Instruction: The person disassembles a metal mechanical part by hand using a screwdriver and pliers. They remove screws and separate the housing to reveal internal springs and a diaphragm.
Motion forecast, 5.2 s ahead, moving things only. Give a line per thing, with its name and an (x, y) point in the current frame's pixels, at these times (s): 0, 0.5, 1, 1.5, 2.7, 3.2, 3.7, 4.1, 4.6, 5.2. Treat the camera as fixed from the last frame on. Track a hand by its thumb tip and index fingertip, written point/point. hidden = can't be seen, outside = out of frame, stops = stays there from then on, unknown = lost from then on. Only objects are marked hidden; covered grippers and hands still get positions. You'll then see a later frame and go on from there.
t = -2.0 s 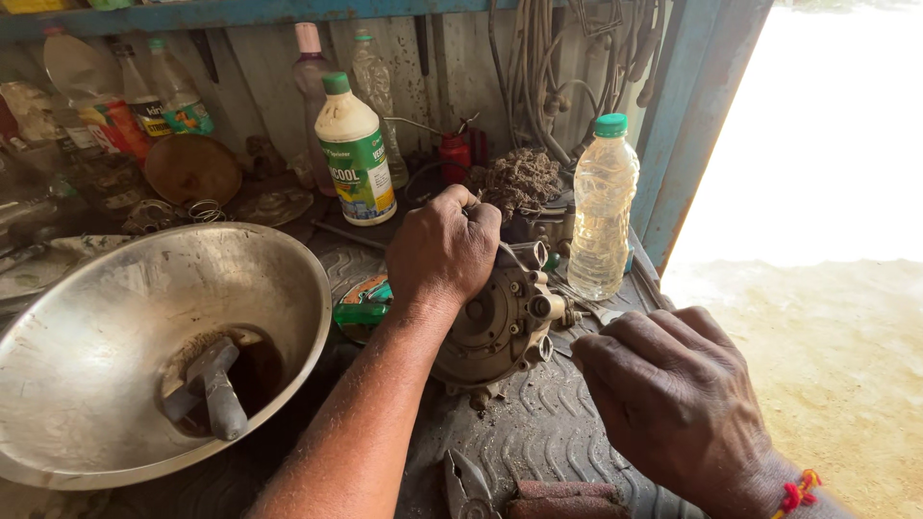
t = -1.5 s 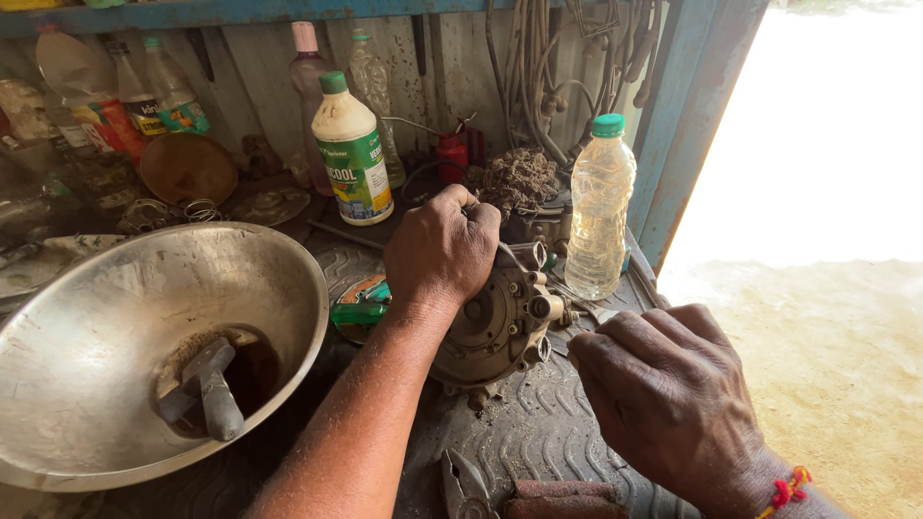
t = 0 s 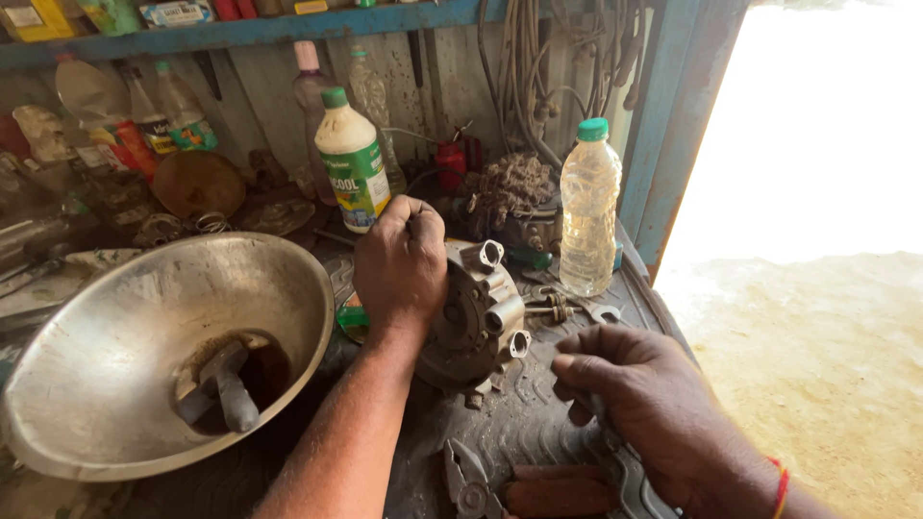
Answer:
flat metal scraper blade: (598, 412) (560, 399) (560, 394) (552, 390) (540, 411) (533, 419) (497, 389) (540, 363) (589, 333) (575, 347)
left hand: (424, 208)/(432, 214) (426, 208)/(429, 213) (430, 209)/(429, 213) (418, 212)/(430, 218) (414, 218)/(433, 223) (410, 218)/(432, 222) (423, 221)/(444, 223) (439, 225)/(458, 225) (432, 227)/(444, 224) (442, 232)/(448, 220)
right hand: (556, 352)/(554, 369) (547, 351)/(547, 368) (548, 346)/(548, 361) (536, 349)/(525, 358) (520, 361)/(520, 389) (509, 371)/(512, 394) (496, 396)/(506, 400) (521, 430)/(538, 416) (599, 348)/(613, 343) (584, 356)/(596, 355)

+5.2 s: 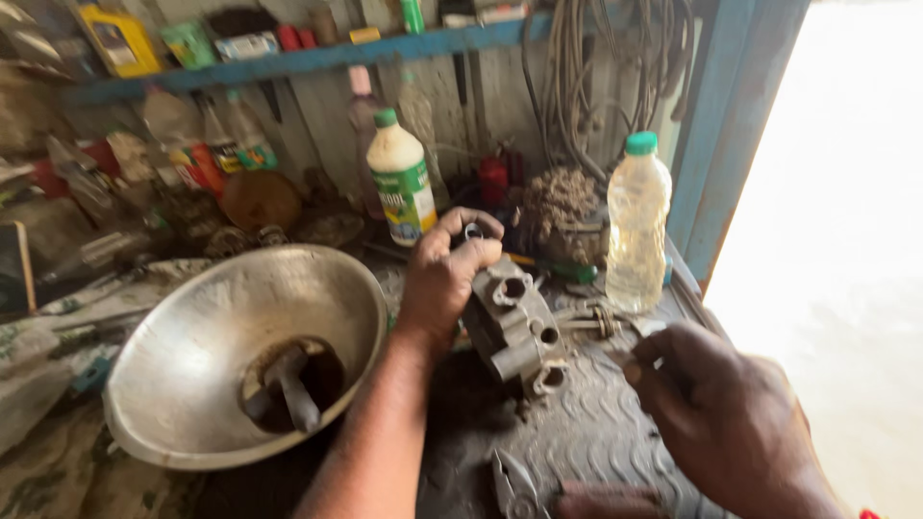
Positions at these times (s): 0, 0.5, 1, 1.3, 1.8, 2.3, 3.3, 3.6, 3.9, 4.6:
round cast metal housing with ports: (512, 323) (516, 314) (522, 317) (522, 325) (524, 327) (523, 326) (524, 331) (525, 328) (526, 326) (525, 307)
flat metal scraper blade: (623, 360) (620, 359) (586, 335) (572, 311) (566, 314) (560, 316) (565, 320) (559, 327) (565, 317) (601, 350)
left hand: (492, 247)/(497, 235) (487, 233)/(490, 222) (514, 238)/(516, 225) (521, 242)/(525, 230) (519, 241)/(521, 231) (513, 243)/(515, 234) (516, 248)/(517, 238) (515, 247)/(516, 238) (516, 246)/(517, 236) (498, 236)/(493, 226)
right hand: (633, 369)/(646, 369) (636, 374)/(637, 358) (608, 349)/(609, 342) (592, 331)/(594, 321) (589, 324)/(591, 322) (579, 329)/(587, 341) (579, 338)/(588, 345) (575, 346)/(582, 355) (575, 329)/(586, 348) (590, 320)/(579, 331)

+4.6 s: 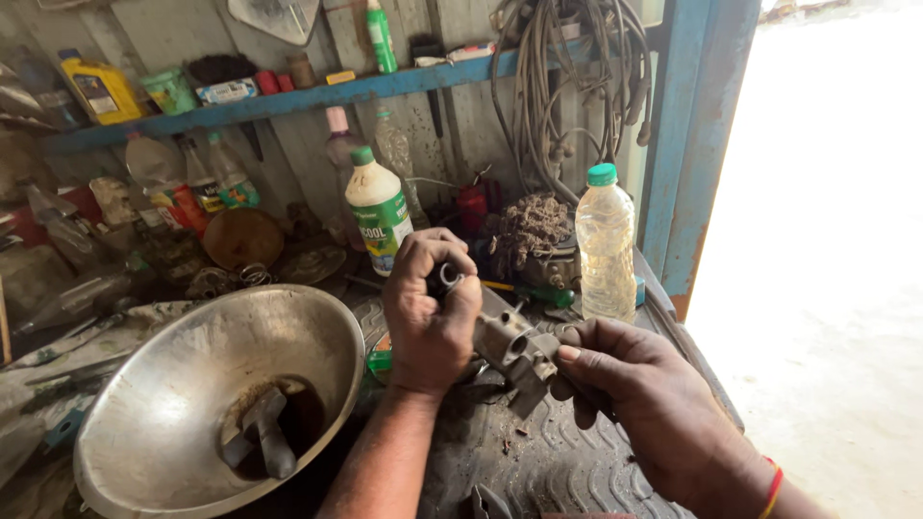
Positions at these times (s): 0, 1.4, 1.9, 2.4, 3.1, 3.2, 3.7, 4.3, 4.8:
round cast metal housing with ports: (499, 340) (525, 369) stops
flat metal scraper blade: (577, 378) (580, 428) hidden hidden (556, 439) (551, 439) hidden hidden (560, 432)
left hand: (469, 271)/(464, 262) (485, 370)/(457, 341) (491, 372)/(460, 343) (487, 370)/(459, 344) stops
right hand: (565, 349)/(555, 360) (597, 437)/(600, 432) (575, 449)/(582, 449) (575, 446)/(576, 444) (573, 443)/(576, 441) (566, 438)/(572, 437) (579, 435)/(585, 436) (588, 450)/(587, 444) (559, 437)/(566, 441)

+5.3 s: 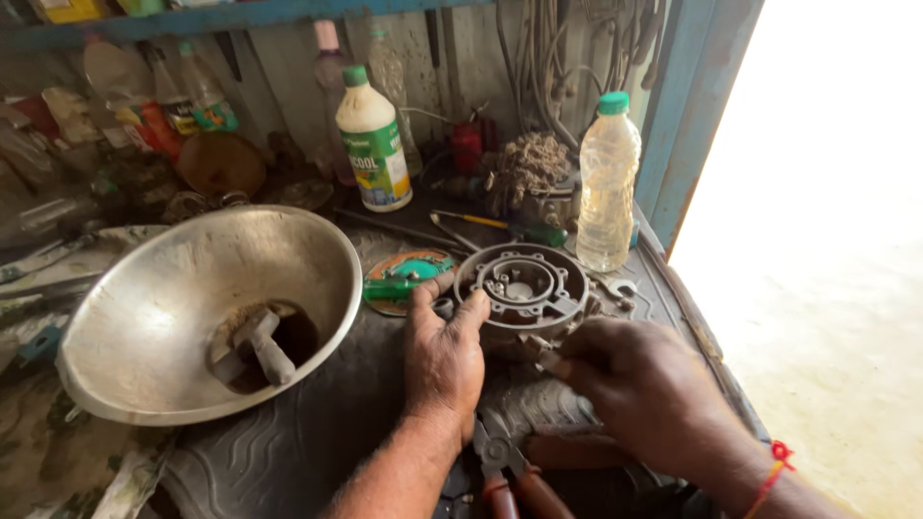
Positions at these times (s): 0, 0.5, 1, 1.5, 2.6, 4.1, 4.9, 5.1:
round cast metal housing with ports: (522, 298) (523, 299) (523, 297) (521, 294) (458, 286) (471, 291) stops
flat metal scraper blade: (551, 362) (558, 359) (565, 356) (573, 353) (578, 337) (528, 348) hidden hidden
left hand: (483, 285)/(465, 271) (486, 286)/(467, 271) (486, 284)/(464, 270) (491, 295)/(435, 256) (446, 174)/(440, 187) (436, 187)/(432, 197) (447, 186)/(434, 200) (447, 185)/(433, 199)
right hand: (558, 358)/(571, 353) (583, 362)/(590, 360) (553, 403)/(586, 381) (578, 362)/(589, 356) (597, 345)/(590, 328) (553, 352)/(547, 348) (568, 345)/(558, 328) (570, 347)/(561, 330)

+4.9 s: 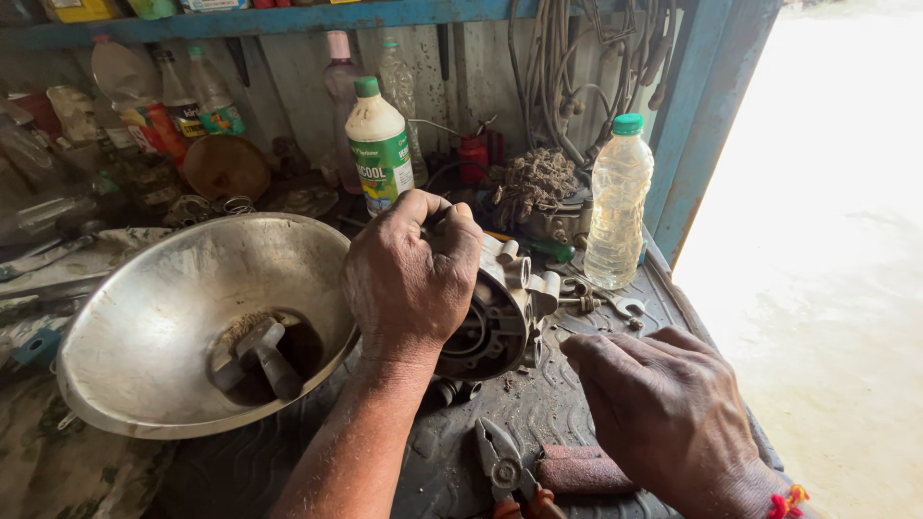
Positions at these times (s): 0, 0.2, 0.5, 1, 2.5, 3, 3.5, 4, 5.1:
round cast metal housing with ports: (490, 311) (490, 311) (491, 310) (499, 314) (501, 313) (501, 314) (503, 313) (505, 297) (508, 310)
flat metal scraper blade: hidden hidden hidden (556, 357) (555, 370) (553, 372) (557, 366) (584, 347) (579, 373)
left hand: (463, 206)/(448, 219) (463, 205)/(448, 218) (464, 206)/(449, 218) (470, 208)/(456, 221) (476, 215)/(464, 222) (472, 215)/(464, 219) (475, 217)/(464, 220) (455, 224)/(455, 223) (476, 246)/(461, 245)
right hand: (580, 370)/(571, 352) (582, 372)/(573, 354) (586, 370)/(567, 349) (583, 373)/(571, 366) (572, 376)/(570, 374) (577, 377)/(570, 373) (576, 371)/(571, 367) (601, 357)/(598, 348) (599, 386)/(608, 386)

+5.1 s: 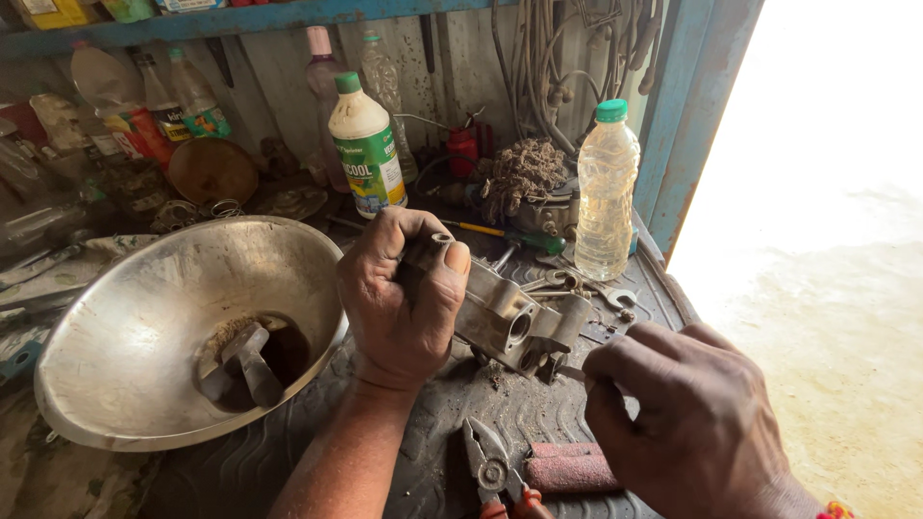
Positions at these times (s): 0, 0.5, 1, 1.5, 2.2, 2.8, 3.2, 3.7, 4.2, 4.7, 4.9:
round cast metal housing with ports: (493, 311) (495, 311) (492, 310) (489, 313) (502, 320) (495, 302) (487, 291) (492, 284) (509, 285) stops
flat metal scraper blade: (571, 372) (578, 372) (582, 357) (570, 369) (573, 379) (603, 318) (594, 332) (571, 300) (573, 302) hidden hidden
left hand: (457, 246)/(442, 246) (458, 249)/(443, 246) (450, 245)/(440, 244) (448, 246)/(438, 246) (468, 254)/(452, 249) (449, 233)/(436, 236) (437, 219)/(435, 225) (449, 210)/(440, 216) (469, 206)/(457, 209) (481, 208)/(467, 215) (484, 209)/(471, 212)
right hand: (592, 386)/(600, 385) (596, 379)/(605, 380) (601, 367)/(597, 363) (595, 373)/(597, 377) (596, 387)/(604, 389) (617, 333)/(620, 312) (607, 347)/(606, 329) (592, 319)/(583, 309) (593, 316)/(591, 321) (593, 317)/(596, 332) (595, 326)/(599, 340)

